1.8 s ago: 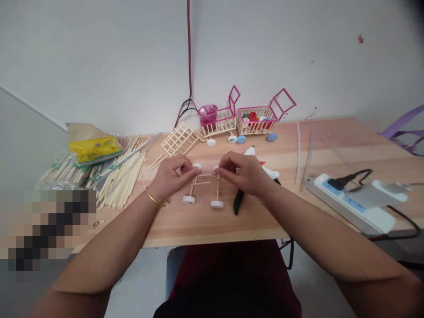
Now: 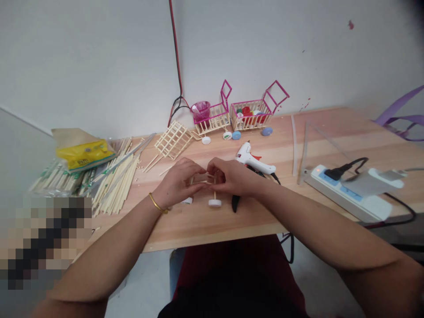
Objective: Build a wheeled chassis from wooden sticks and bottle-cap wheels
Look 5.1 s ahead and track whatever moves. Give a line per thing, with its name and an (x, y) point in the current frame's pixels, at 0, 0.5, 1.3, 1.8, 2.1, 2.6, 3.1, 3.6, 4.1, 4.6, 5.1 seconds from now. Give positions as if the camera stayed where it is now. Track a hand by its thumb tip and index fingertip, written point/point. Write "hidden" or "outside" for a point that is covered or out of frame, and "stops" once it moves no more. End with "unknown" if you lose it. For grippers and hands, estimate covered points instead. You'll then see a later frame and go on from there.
left hand: (206, 186)/(206, 173) (206, 186)/(206, 172) (206, 185)/(205, 174) (199, 175)/(202, 172) (200, 177)/(199, 174) (200, 176)/(198, 177) stops
right hand: (209, 187)/(211, 176) (207, 187)/(210, 176) (206, 187)/(209, 176) (208, 188)/(209, 176) (212, 176)/(211, 171) (206, 176)/(207, 175) (205, 177)/(204, 175) (207, 176)/(206, 177) (211, 176)/(205, 175) (213, 170)/(210, 175) (209, 180)/(209, 177)

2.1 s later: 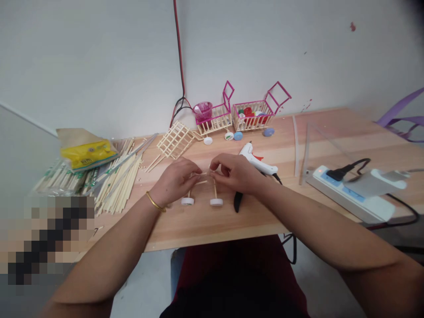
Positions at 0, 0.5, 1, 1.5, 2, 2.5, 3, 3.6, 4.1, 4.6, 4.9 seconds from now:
right hand: (214, 176)/(213, 171) (208, 177)/(209, 175) (208, 177)/(207, 175) (210, 176)/(208, 177) (214, 176)/(207, 175) (216, 170)/(212, 176) (211, 180)/(211, 177) (211, 175)/(212, 176) (210, 188)/(210, 182) (211, 186)/(211, 186) (207, 189)/(209, 184)

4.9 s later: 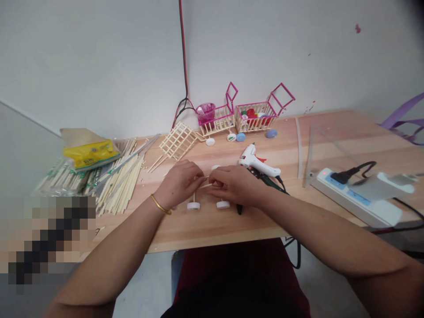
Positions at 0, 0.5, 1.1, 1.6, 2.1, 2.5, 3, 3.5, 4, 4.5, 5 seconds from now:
unpainted wooden stick cart basket: (178, 141) (178, 141) (181, 141) (168, 140) (154, 129) (174, 136) (193, 144) (199, 149) (201, 142) (187, 140) (180, 139)
left hand: (205, 178)/(203, 179) (175, 150)/(168, 144) (177, 155)/(169, 145) (159, 144)/(156, 143) (139, 138)/(142, 143) (156, 139)/(163, 146) (170, 147)/(175, 154) (168, 144)/(176, 160) (174, 153)/(187, 150) (171, 147)/(178, 149) (166, 142)/(171, 149)
right hand: (210, 190)/(212, 186) (214, 175)/(218, 173) (219, 168)/(222, 171) (220, 167)/(222, 170) (219, 168)/(222, 170) (222, 161)/(221, 153) (221, 162)/(224, 137) (225, 158)/(220, 144) (226, 158)/(218, 153) (226, 159)/(222, 158) (225, 160)/(228, 163)

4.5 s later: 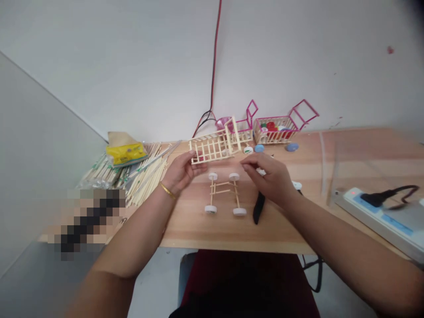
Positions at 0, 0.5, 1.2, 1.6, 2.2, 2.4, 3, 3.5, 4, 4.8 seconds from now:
unpainted wooden stick cart basket: (212, 147) (206, 145) (192, 154) (195, 151) stops
left hand: (196, 151)/(201, 153) (191, 147)/(194, 154) (184, 154)/(181, 156) (182, 151)/(178, 155) (228, 187)/(225, 184) (230, 190)/(228, 187) (231, 191)/(231, 188) (230, 190)/(232, 190) (230, 190)/(231, 190) (227, 187)/(225, 190)
right hand: (247, 166)/(242, 165) (245, 167)/(248, 170) (242, 169)/(245, 173) (241, 171)/(244, 175) (237, 192)/(237, 189) (236, 194)/(236, 191) (235, 192)/(237, 195) (233, 192)/(236, 194) (233, 191)/(234, 194) (230, 190)/(230, 191)

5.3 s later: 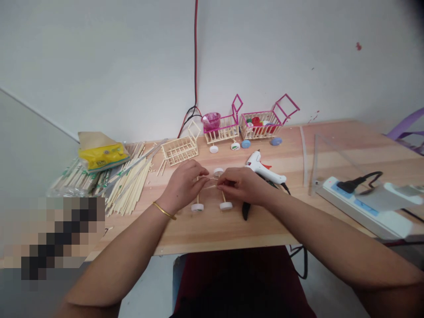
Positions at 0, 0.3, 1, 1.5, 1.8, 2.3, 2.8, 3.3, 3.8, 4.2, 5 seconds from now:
wooden stick chassis with white bottle-cap wheels: (211, 185) (211, 185) (209, 187) (210, 185) (212, 180) (212, 179) (211, 179) (213, 172) (214, 169) (219, 169) (226, 158)
left hand: (209, 177)/(208, 176) (211, 179)/(211, 178) (215, 180)/(212, 182) (209, 173)/(210, 173) (197, 167)/(197, 165) (203, 175)/(201, 169) (207, 192)/(206, 171) (207, 179)/(209, 164) (208, 176)/(201, 163) (176, 155)/(171, 146) (161, 147)/(167, 150)
right hand: (219, 187)/(220, 188) (221, 181)/(218, 180) (216, 183)/(216, 184) (217, 182)/(218, 183) (222, 177)/(220, 179) (224, 173)/(219, 175) (219, 191)/(219, 177) (225, 176)/(220, 161) (223, 173)/(223, 170) (228, 169)/(225, 169) (236, 156)/(232, 157)

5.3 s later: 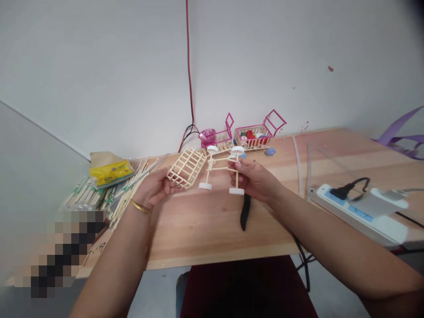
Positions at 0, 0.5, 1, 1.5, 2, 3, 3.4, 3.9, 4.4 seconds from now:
wooden stick chassis with white bottle-cap wheels: (223, 165) (231, 159) (228, 168) (229, 171) (231, 172) (231, 169) (231, 169) (233, 170) (238, 165)
unpainted wooden stick cart basket: (186, 168) (199, 166) (203, 165) (210, 169) (212, 169) (213, 168) (213, 168) (206, 165) (211, 173)
left hand: (175, 169)/(180, 171) (188, 173)/(190, 176) (195, 181)/(192, 187) (201, 185)/(198, 191) (201, 183)/(201, 185) (201, 184)/(202, 186) (201, 184)/(202, 187) (198, 180)/(196, 184) (200, 186)/(198, 184)
right hand: (235, 164)/(229, 164) (245, 157)/(239, 160) (234, 162)/(231, 166) (234, 162)/(230, 166) (233, 164)/(230, 166) (237, 160)/(236, 161) (237, 160)/(236, 161) (238, 160)/(240, 163) (246, 153)/(238, 152)

